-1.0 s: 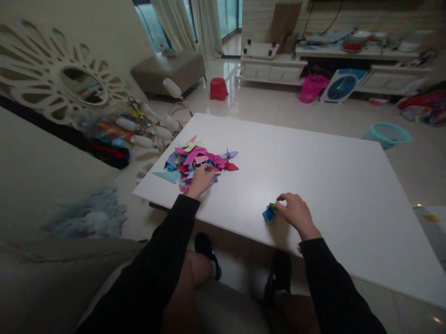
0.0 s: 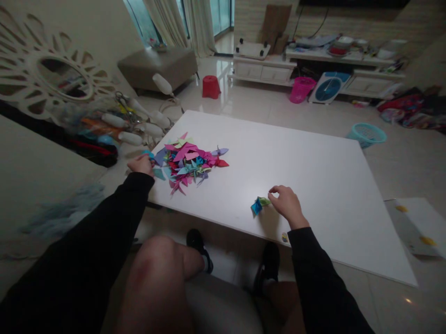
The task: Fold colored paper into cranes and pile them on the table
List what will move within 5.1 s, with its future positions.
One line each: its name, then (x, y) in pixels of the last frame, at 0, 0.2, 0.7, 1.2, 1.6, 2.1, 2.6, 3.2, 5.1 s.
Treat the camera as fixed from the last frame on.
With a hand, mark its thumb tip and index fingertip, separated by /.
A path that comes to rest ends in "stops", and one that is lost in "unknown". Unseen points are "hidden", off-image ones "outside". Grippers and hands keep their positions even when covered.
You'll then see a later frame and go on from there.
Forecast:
shiny green paper crane: (263, 201) (263, 201) (263, 201) (263, 201) (263, 201) (263, 201) (253, 200) stops
shiny blue paper crane: (148, 155) (179, 142) (257, 194) (251, 194) (272, 194) (263, 202) stops
left hand: (153, 156)/(153, 154) (181, 153)/(180, 152) (248, 198)/(258, 198) (247, 201)/(252, 203) (247, 211)/(254, 211) (240, 203)/(243, 203) (244, 208)/(245, 207) (248, 207)/(250, 208) (178, 173)/(175, 171)
right hand: (271, 193)/(270, 194) (273, 193)/(272, 194) (269, 186)/(267, 189) (254, 196)/(254, 199) (277, 195)/(275, 196) (267, 203)/(266, 204) (265, 205)/(265, 205) (266, 204)/(265, 205) (272, 196)/(271, 198)

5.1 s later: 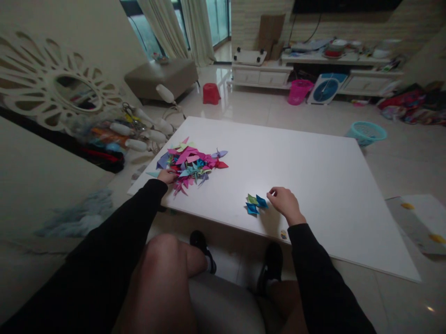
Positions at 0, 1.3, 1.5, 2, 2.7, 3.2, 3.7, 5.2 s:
shiny red paper crane: (175, 173) (250, 193) (249, 196) (254, 199) (263, 211) (261, 209) stops
left hand: (180, 175)/(177, 173) (246, 196)/(252, 197) (244, 198)/(249, 200) (248, 201)/(252, 201) (244, 199)/(250, 198) (245, 207)/(252, 199) (245, 208)/(254, 201) (248, 209)/(255, 195)
right hand: (269, 194)/(269, 196) (252, 195)/(252, 195) (252, 198)/(252, 198) (257, 199)/(258, 201) (264, 211)/(267, 212) (262, 210)/(265, 211) (262, 207)/(266, 209) (258, 206)/(260, 206)

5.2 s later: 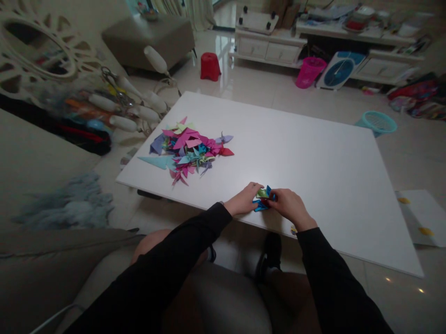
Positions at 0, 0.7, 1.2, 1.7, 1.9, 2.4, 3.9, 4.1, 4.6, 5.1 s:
shiny purple paper crane: hidden hidden (168, 151) (161, 146) (157, 143) (251, 169) (262, 184) stops
left hand: (257, 203)/(266, 189) (187, 146)/(182, 142) (174, 146)/(172, 149) unknown
right hand: (268, 200)/(270, 200) (272, 197)/(274, 199) (275, 194)/(277, 198) (275, 194)/(276, 197) (274, 194)/(275, 197) (278, 187)/(276, 190) (274, 186)/(272, 187) (274, 187)/(272, 188) stops

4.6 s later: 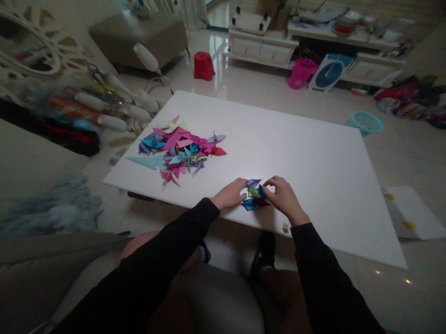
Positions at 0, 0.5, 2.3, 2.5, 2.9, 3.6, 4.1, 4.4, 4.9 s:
shiny red paper crane: hidden hidden hidden hidden (225, 176) (244, 191) stops

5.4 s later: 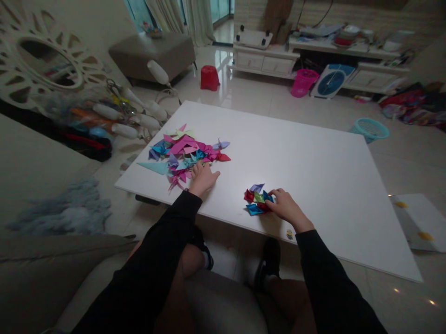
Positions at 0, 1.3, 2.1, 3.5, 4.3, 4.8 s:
shiny blue paper crane: (199, 156) (268, 187) (263, 186) (252, 185) stops
left hand: (217, 172)/(211, 167) (258, 194)/(264, 190) (253, 194)/(261, 191) (242, 189)/(246, 187) (226, 172)/(223, 165) (211, 163)/(208, 157)
right hand: (267, 200)/(267, 197) (281, 184)/(278, 184) (264, 193)/(263, 192) (274, 189)/(270, 191) stops

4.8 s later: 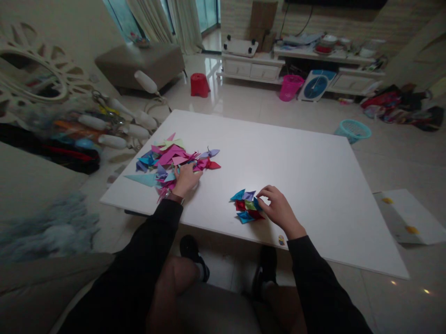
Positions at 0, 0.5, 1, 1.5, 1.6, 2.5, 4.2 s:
shiny blue paper crane: hidden hidden (221, 166) (254, 198) (254, 199) (264, 196) (258, 196)
right hand: (259, 198)/(256, 200) (259, 198)/(256, 200) (262, 196)/(259, 198) (262, 194)/(259, 193) (261, 196)/(258, 196) (268, 195)/(267, 199) (264, 195)/(264, 198)

